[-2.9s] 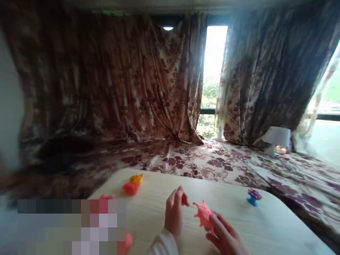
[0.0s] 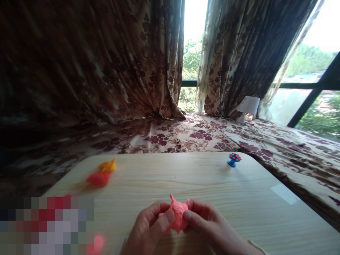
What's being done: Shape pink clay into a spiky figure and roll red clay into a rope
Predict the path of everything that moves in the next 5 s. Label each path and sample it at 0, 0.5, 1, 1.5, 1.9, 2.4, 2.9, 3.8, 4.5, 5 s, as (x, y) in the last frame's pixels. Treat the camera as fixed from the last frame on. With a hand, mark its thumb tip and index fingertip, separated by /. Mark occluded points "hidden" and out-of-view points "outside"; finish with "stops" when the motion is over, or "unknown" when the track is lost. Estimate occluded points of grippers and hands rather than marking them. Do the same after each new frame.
spiky pink clay figure: (178, 214) (181, 214) (184, 218) (181, 218) (180, 213) (176, 212) (183, 207) (177, 218) (176, 229) (176, 233)
left hand: (177, 211)/(183, 212) (183, 220)/(187, 213) (184, 220)/(189, 217) (179, 214)/(186, 213) (174, 206)/(181, 212) (168, 200)/(169, 190) (176, 214)/(174, 199) (180, 221)/(180, 210) unknown
right hand: (183, 212)/(179, 224) (186, 210)/(180, 223) (185, 218)/(184, 218) (185, 217)/(183, 225) (188, 203)/(187, 227) (198, 216)/(188, 195) (190, 210)/(187, 209) (191, 219)/(184, 218) (192, 227)/(176, 224) (188, 235)/(178, 232)

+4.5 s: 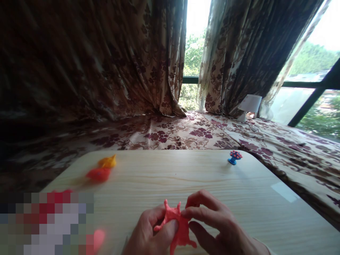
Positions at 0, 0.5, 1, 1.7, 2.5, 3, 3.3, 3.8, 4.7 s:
spiky pink clay figure: (177, 225) (177, 228) (178, 221) (178, 215) (176, 213) (175, 212) (174, 212) (178, 216) (178, 216)
right hand: (193, 223)/(177, 220) (188, 231)/(179, 228) (199, 211)/(192, 206) (191, 216)/(188, 214) (193, 218)/(191, 215) (193, 220)/(190, 222) (195, 219)/(191, 225) (195, 218)/(189, 221) (194, 215)/(187, 215)

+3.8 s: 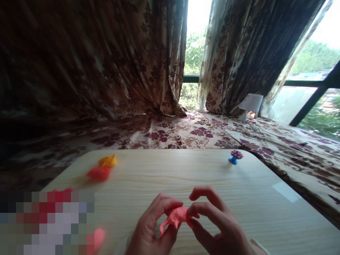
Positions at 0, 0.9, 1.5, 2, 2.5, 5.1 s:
spiky pink clay figure: (178, 215) (178, 215) (178, 218) (190, 190) (185, 197) (182, 215)
left hand: (179, 218)/(184, 208) (183, 217)/(186, 208) (169, 220)/(181, 206) (175, 210)/(178, 206) (182, 215)/(182, 214) (172, 204)/(173, 213)
right hand: (195, 218)/(190, 220) (194, 215)/(187, 215) (186, 210)/(178, 225) (197, 193)/(189, 191) (191, 199)/(183, 200) (189, 215)/(183, 216)

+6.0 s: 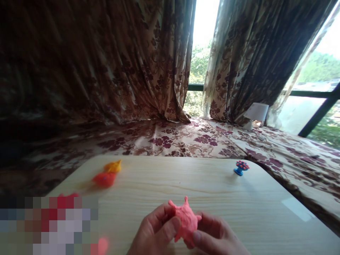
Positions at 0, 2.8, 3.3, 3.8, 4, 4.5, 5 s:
spiky pink clay figure: (185, 222) (191, 229) (191, 230) (189, 226) stops
right hand: (193, 236)/(186, 238) (195, 245)/(192, 234) (199, 219)/(194, 228) (197, 225)/(190, 229) (196, 231)/(189, 224) (196, 236)/(188, 223) (194, 240)/(189, 226)

